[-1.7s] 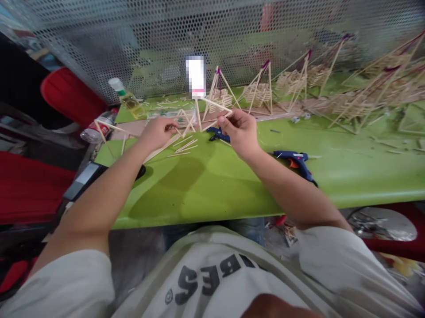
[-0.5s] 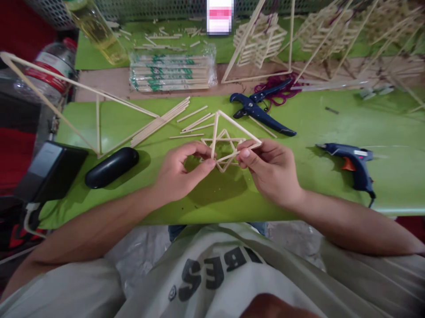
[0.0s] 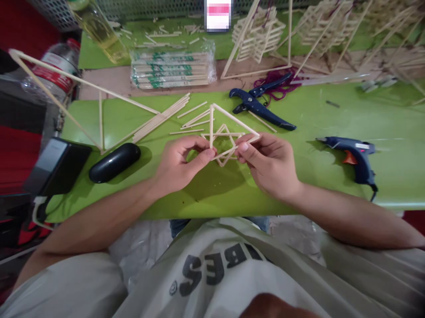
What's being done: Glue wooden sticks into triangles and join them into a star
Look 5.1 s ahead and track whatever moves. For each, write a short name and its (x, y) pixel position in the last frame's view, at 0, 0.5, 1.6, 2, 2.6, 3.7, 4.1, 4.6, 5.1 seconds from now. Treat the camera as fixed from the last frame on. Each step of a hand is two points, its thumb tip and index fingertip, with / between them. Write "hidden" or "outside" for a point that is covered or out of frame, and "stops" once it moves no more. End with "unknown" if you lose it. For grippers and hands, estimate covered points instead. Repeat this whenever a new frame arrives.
wooden stick triangle: (228, 134) (234, 128) (238, 124) (236, 127) (235, 127) (216, 117) stops
left hand: (216, 152)/(214, 152) (215, 160)/(216, 142) (216, 153)/(214, 150) (216, 153)/(215, 152) (216, 157)/(214, 156) (211, 148)/(205, 146) stops
right hand: (237, 143)/(237, 147) (243, 139)/(245, 141) (246, 138)/(249, 140) (244, 143)/(247, 140) (244, 145)/(246, 142) (256, 148)/(259, 124) (253, 153)/(269, 114) (250, 152)/(257, 119) (252, 150)/(261, 119)

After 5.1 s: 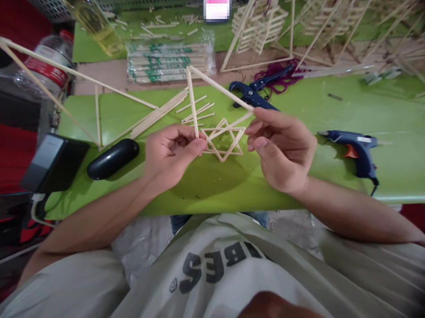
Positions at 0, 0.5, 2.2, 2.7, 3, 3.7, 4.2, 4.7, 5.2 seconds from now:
wooden stick triangle: (214, 108) (239, 144) (241, 156) stops
left hand: (209, 141)/(203, 140) (216, 160)/(214, 162) stops
right hand: (254, 143)/(263, 110) (262, 141)/(272, 112) (293, 129)/(280, 131) (269, 135)/(285, 127) (267, 129)/(253, 151) (257, 134)/(255, 122) (254, 137)/(262, 124) (256, 151)/(277, 114) (262, 139)/(265, 123)

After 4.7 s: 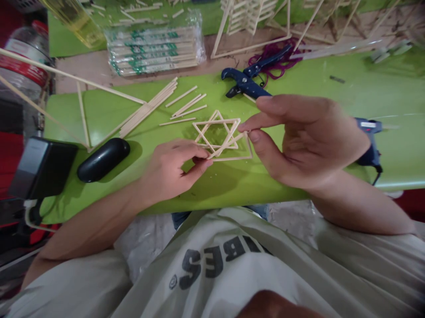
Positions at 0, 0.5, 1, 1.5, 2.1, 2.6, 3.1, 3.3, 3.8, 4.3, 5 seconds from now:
wooden stick triangle: (235, 149) (234, 148) (231, 144) (230, 143) (228, 141) stops
left hand: (210, 160)/(208, 162) (208, 158)/(208, 161) (207, 155)/(207, 159) (207, 157)/(205, 159) (206, 155)/(205, 156) stops
right hand: (250, 144)/(268, 100) (254, 130)/(256, 112) (242, 141)/(242, 126) (245, 144)/(239, 126) (237, 148)/(238, 103) (237, 147)/(235, 105) (238, 148)/(236, 107) (238, 148)/(240, 99) (237, 147)/(238, 102) (236, 146)/(236, 99) (232, 148)/(236, 88)

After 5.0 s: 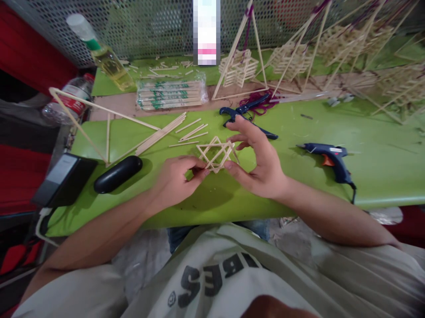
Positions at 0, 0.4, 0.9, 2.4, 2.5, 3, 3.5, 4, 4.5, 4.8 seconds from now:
wooden stick triangle: (225, 159) (226, 158) (226, 158) (227, 166) (227, 166) (228, 166) (230, 168) (227, 161) (223, 159) (224, 157)
left hand: (206, 169)/(206, 170) (207, 169)/(205, 170) (207, 168)/(206, 170) (210, 174)/(208, 176) (210, 174)/(209, 177) (209, 174)/(208, 176) (212, 176)/(210, 177) (207, 167)/(205, 170) (204, 161)/(201, 162) (202, 160)/(200, 162)
right hand: (228, 165)/(229, 126) (229, 167)/(254, 107) (226, 171)/(227, 127) (229, 161)/(228, 153) (230, 161)/(227, 155) (230, 159)/(227, 151) (235, 157)/(235, 158) (239, 150)/(237, 145) (237, 149)/(237, 153) (238, 146)/(235, 149)

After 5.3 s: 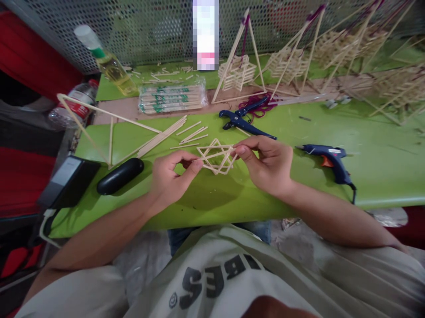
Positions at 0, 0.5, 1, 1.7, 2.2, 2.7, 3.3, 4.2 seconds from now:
wooden stick triangle: (220, 158) (220, 151) (216, 143) (216, 157) (218, 157) (217, 157) (215, 158) (210, 155)
left hand: (202, 162)/(200, 163) (199, 159)/(200, 162) (201, 158)/(199, 162) (208, 169)/(202, 161) (203, 166)/(206, 162) (202, 165)/(202, 166) (201, 166)/(201, 165) (192, 158)/(201, 152)
right hand: (235, 148)/(233, 151) (231, 145)/(231, 133) (226, 153)/(229, 145) (226, 168)/(230, 165) (228, 168)/(228, 166) (225, 170)/(227, 165) (225, 168)/(225, 163) (220, 173)/(219, 166)

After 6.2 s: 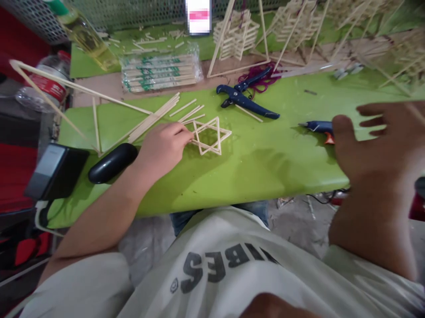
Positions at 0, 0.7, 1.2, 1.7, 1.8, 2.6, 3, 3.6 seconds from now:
wooden stick triangle: (209, 137) (209, 137) (199, 107) (178, 90) (185, 97) (188, 101) stops
blue hot glue gun: (323, 128) (346, 134) hidden (252, 109) (252, 108) (250, 115) stops
left hand: (188, 138)/(192, 140) (186, 137)/(191, 140) (188, 128)/(188, 128) (186, 124)/(182, 129) (189, 127)/(185, 132) (194, 133)/(188, 139) stops

